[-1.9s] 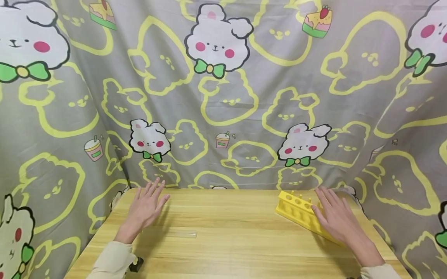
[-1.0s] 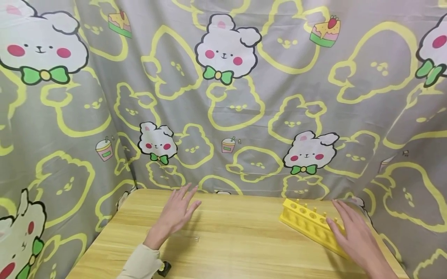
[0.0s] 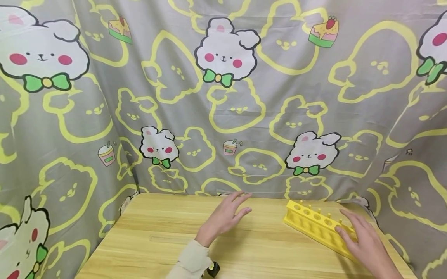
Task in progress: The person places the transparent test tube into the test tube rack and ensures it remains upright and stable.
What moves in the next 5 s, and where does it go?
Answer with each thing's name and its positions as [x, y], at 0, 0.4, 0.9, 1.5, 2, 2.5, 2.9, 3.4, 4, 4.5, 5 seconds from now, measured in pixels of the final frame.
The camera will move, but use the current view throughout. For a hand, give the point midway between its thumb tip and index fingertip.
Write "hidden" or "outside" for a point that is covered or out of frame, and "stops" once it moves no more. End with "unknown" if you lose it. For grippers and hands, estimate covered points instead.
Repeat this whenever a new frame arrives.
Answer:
yellow test tube rack: [318, 227] [318, 227] [318, 227] [318, 227] [318, 227] [318, 227] [318, 227] [319, 224] [316, 223] [311, 222] [306, 223]
left hand: [252, 203] [269, 204] [286, 207] [302, 211] [306, 213] [306, 212] [306, 211] [306, 211] [302, 211] [297, 211] [291, 211]
right hand: [340, 221] [341, 223] [341, 229] [343, 232] [343, 232] [343, 232] [344, 233] [344, 233] [339, 230] [333, 228] [327, 226]

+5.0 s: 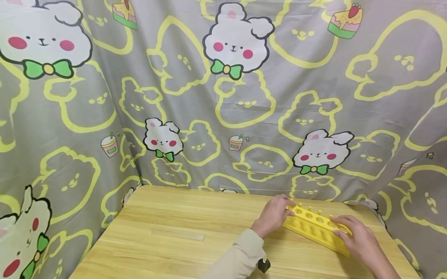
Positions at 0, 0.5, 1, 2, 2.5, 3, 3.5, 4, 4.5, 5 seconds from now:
yellow test tube rack: [314, 226] [305, 223] [299, 223] [283, 222] [276, 223] [270, 225] [264, 226] [259, 226] [255, 225] [253, 224]
left hand: [298, 212] [290, 212] [282, 214] [267, 215] [259, 217] [252, 219] [246, 220] [242, 220] [238, 219] [237, 219]
right hand: [335, 229] [325, 226] [318, 226] [301, 223] [294, 223] [286, 224] [281, 225] [275, 224] [272, 223] [272, 223]

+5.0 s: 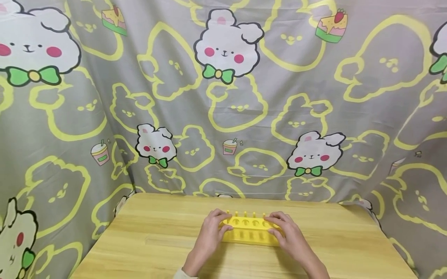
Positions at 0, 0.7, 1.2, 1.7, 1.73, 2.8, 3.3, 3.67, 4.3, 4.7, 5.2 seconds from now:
transparent test tube: [172, 244] [172, 244] [172, 244] [172, 244] [172, 244] [172, 244] [172, 244] [172, 244] [175, 243] [176, 241] [178, 236]
left hand: [232, 223] [229, 222] [216, 225] [201, 233] [200, 234] [181, 246] [180, 247] [180, 248] [179, 247] [180, 247] [186, 240]

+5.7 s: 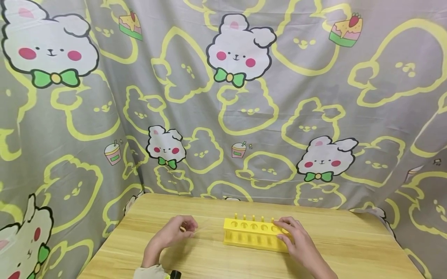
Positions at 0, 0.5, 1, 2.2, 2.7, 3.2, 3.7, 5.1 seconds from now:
transparent test tube: [189, 232] [190, 226] [191, 221] [196, 213] [199, 207] [201, 204] [204, 203] [215, 201]
left hand: [195, 235] [196, 229] [196, 222] [198, 210] [199, 204] [203, 201] [205, 199] [218, 198]

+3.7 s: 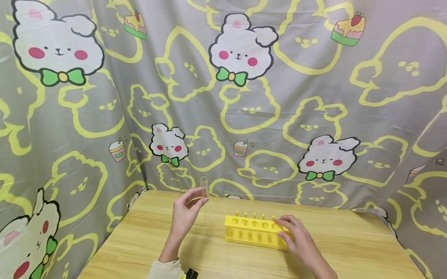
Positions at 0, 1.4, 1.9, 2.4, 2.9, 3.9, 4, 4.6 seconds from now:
transparent test tube: [205, 200] [217, 198] [221, 198] [226, 199] [231, 198] [237, 199] stops
left hand: [207, 196] [219, 195] [223, 194] [228, 195] [233, 195] [240, 196] [240, 196] [244, 197]

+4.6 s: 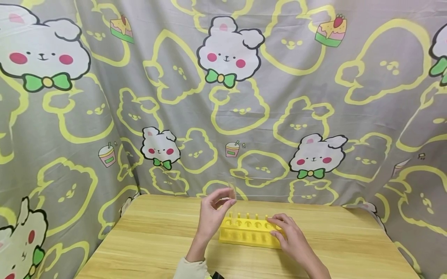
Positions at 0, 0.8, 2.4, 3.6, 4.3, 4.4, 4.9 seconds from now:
transparent test tube: [232, 200] [239, 201] [250, 202] stops
left hand: [235, 197] [242, 200] [254, 200] stops

